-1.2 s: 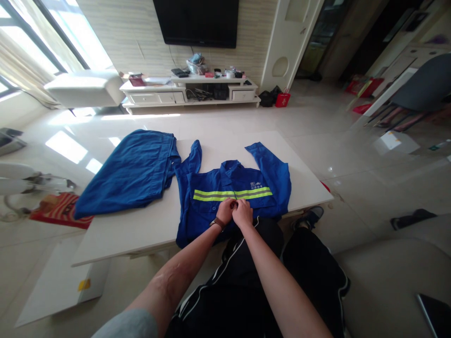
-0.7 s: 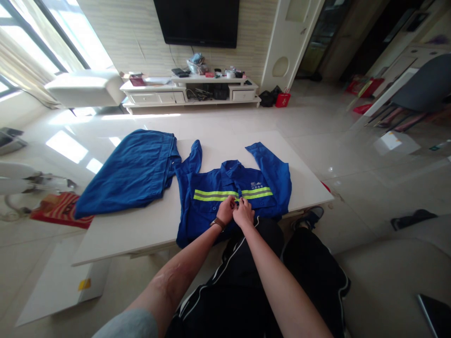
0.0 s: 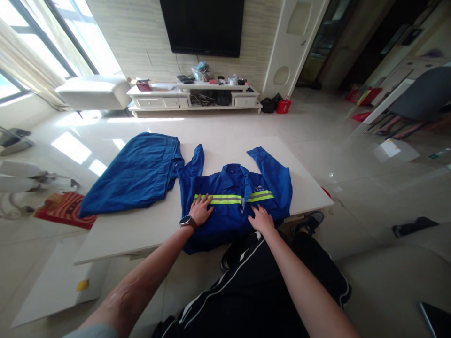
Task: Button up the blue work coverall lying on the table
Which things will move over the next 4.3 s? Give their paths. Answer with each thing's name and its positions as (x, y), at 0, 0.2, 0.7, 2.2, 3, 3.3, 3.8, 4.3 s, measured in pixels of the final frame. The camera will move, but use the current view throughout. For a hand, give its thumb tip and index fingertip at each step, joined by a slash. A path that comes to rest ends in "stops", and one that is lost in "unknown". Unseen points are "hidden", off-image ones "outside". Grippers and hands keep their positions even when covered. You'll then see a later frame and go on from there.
blue work jacket with yellow stripes: (235, 200) (234, 198) (236, 189) (229, 193) (235, 192) (231, 194) stops
left hand: (214, 206)/(215, 197) (213, 201)/(213, 191) (220, 176)/(219, 170) (227, 232)/(234, 227) (218, 210)/(221, 210) (159, 229)/(164, 217) (157, 230)/(149, 223) (157, 230)/(149, 224)
right hand: (250, 214)/(252, 205) (250, 209)/(251, 198) (251, 186)/(252, 179) (287, 214)/(287, 211) (264, 214)/(264, 212) (257, 212)/(258, 211) stops

